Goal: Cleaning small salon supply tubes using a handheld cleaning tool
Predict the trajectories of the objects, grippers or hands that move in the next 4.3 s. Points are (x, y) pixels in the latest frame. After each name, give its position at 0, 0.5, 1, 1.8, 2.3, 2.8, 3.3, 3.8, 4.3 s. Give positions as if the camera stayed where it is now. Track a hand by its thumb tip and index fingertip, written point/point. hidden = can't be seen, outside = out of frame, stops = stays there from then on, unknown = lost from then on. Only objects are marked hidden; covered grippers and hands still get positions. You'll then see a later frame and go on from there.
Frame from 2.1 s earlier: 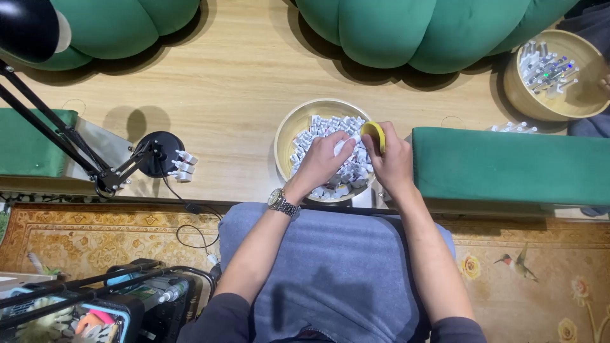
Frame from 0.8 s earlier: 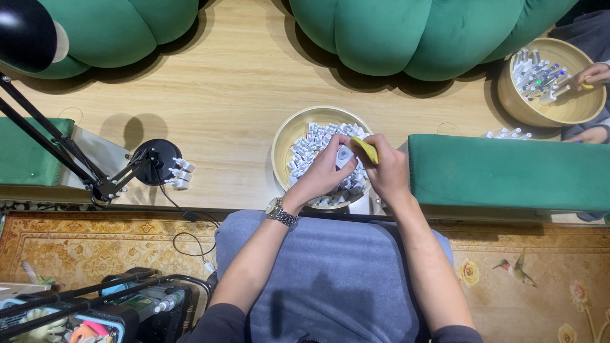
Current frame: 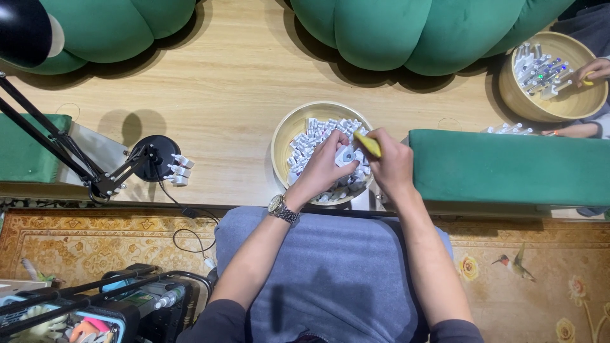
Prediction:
yellow round cleaning sponge: (368, 144) (378, 137) (373, 142) (357, 160) (360, 168) (360, 167) (361, 161) stops
small white polish tube: (345, 155) (349, 153) (334, 140) (273, 155) (212, 211) (182, 166) (192, 166) (201, 166) (201, 166)
left hand: (356, 163)/(348, 145) (359, 165)/(349, 147) (346, 145)/(334, 127) (278, 168)/(275, 151) (224, 215)/(212, 204) (210, 174)/(209, 167) (203, 167)/(204, 160) (289, 187)/(299, 179) (307, 198)/(306, 192)
right hand: (360, 144)/(365, 141) (367, 137)/(376, 133) (367, 143)/(375, 138) (358, 169)/(361, 158) (363, 174)/(365, 164) (362, 173)/(365, 164) (365, 166)/(366, 158) (360, 168)/(362, 159) (357, 167)/(359, 158)

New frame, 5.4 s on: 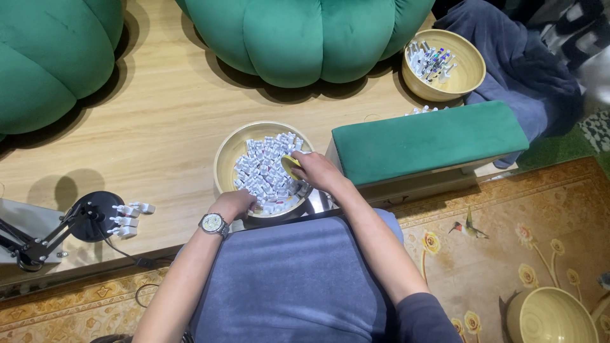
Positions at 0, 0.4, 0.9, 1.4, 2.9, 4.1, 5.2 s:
yellow round cleaning sponge: (292, 166) (292, 165) (290, 164) (288, 146) (268, 158) (278, 161) (275, 151)
small white polish tube: hidden hidden (258, 189) (291, 166) (259, 156) (268, 160) (264, 158)
left hand: (243, 217)/(250, 210) (243, 211)/(247, 206) (262, 202)/(258, 194) (285, 155)/(284, 149) (253, 145)/(252, 145) (249, 139)/(250, 139) (267, 150)/(255, 150)
right hand: (292, 170)/(295, 165) (296, 169)/(296, 163) (292, 167)/(297, 166) (283, 147)/(280, 157) (271, 166)/(257, 145) (273, 161)/(267, 154) (274, 158)/(265, 148)

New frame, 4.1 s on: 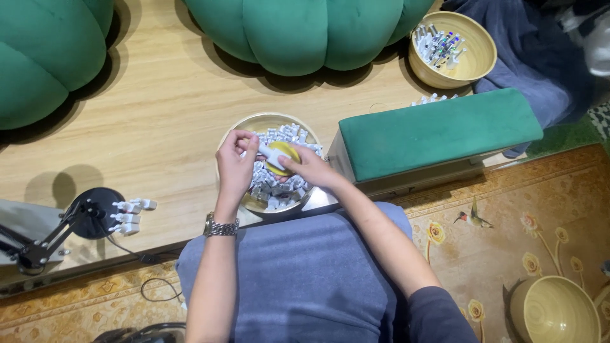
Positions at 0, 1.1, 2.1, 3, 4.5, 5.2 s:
yellow round cleaning sponge: (283, 157) (280, 147) (277, 144) (271, 149) (272, 137) (281, 152)
small white polish tube: (274, 156) (270, 155) (263, 152) (249, 148) (261, 155) (242, 133)
left hand: (254, 136)/(254, 135) (273, 147)/(260, 147) (260, 137)/(250, 144) (253, 135)/(247, 146) (275, 151)/(277, 142) (240, 136)/(238, 129)
right hand: (279, 158)/(272, 150) (280, 155)/(269, 144) (281, 154)/(269, 140) (275, 160)/(262, 142) (276, 155)/(260, 139) (288, 145)/(275, 140)

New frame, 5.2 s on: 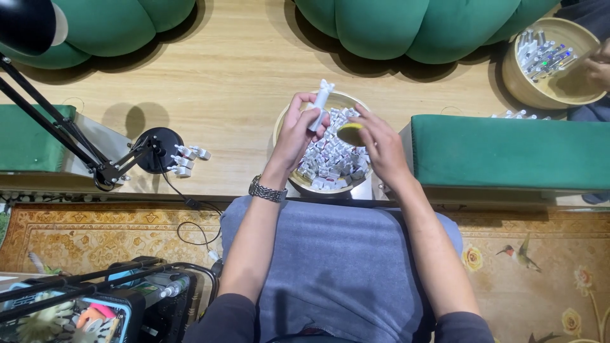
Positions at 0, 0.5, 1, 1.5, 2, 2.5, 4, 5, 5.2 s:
yellow round cleaning sponge: (352, 133) (368, 123) (370, 126) (363, 134) (368, 130) (370, 123) (359, 119) (361, 124) (373, 120)
small white polish tube: (319, 105) (341, 126) (343, 132) (340, 138) (344, 137) (346, 136) (344, 133) stops
left hand: (317, 108)/(316, 100) (349, 125)/(343, 126) (351, 132)/(346, 134) (355, 137)/(349, 137) (357, 140)/(353, 136) (358, 139)/(351, 137) (353, 136)/(347, 134) (355, 139)/(347, 136) (350, 134)/(344, 133)
right hand: (361, 128)/(349, 120) (388, 114)/(370, 106) (381, 119)/(374, 104) (361, 127)/(360, 121) (365, 123)/(365, 120) (370, 122)/(375, 105) (360, 128)/(360, 111) (362, 123)/(363, 116) (378, 116)/(378, 112)

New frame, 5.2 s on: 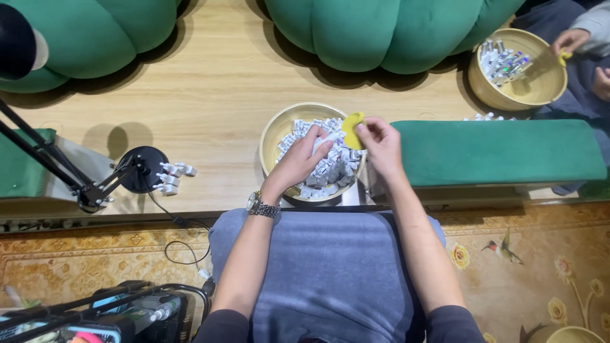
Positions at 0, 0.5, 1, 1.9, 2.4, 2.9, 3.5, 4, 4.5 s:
yellow round cleaning sponge: (353, 131) (343, 132) (344, 133) (340, 143) (344, 143) (340, 135) (335, 142) (330, 150) (326, 152)
small white polish tube: (326, 141) (316, 132) (327, 142) (323, 148) (327, 144) (326, 121) (330, 135) (309, 153) (296, 154)
left hand: (332, 145)/(326, 144) (326, 134)/(322, 124) (337, 148)/(322, 136) (326, 148)/(326, 147) (318, 135)/(325, 134) (317, 125)/(315, 115) (330, 139)/(330, 126) (323, 146)/(315, 132) (312, 145)/(303, 144)
right hand: (357, 126)/(357, 122) (352, 127)/(348, 119) (354, 132)/(345, 125) (337, 144)/(330, 134) (343, 144)/(336, 137) (351, 136)/(347, 123) (334, 139)/(330, 127) (335, 147)/(334, 136) (335, 152)/(334, 146)

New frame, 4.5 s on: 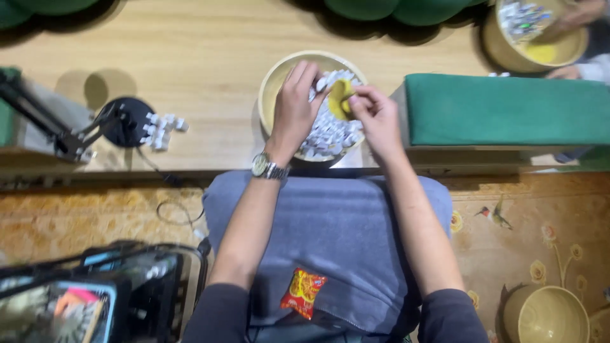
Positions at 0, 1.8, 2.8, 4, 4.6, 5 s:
yellow round cleaning sponge: (341, 99) (353, 107) (376, 108) (374, 102) (373, 103) (367, 101)
small white polish tube: (321, 87) hidden (185, 127) stops
red and yellow snack packet: (303, 292) (303, 292) (319, 284) (246, 142) (276, 132) (276, 132)
left hand: (328, 89)/(319, 86) (185, 129)/(183, 141) (336, 294)/(328, 260) (250, 138)/(236, 131) (250, 101)/(250, 97) (305, 184)/(307, 165)
right hand: (351, 99)/(350, 93) (363, 95)/(364, 87) (384, 105)/(379, 97) (376, 99)/(370, 89) (377, 101)/(373, 92) (373, 97)/(369, 92)

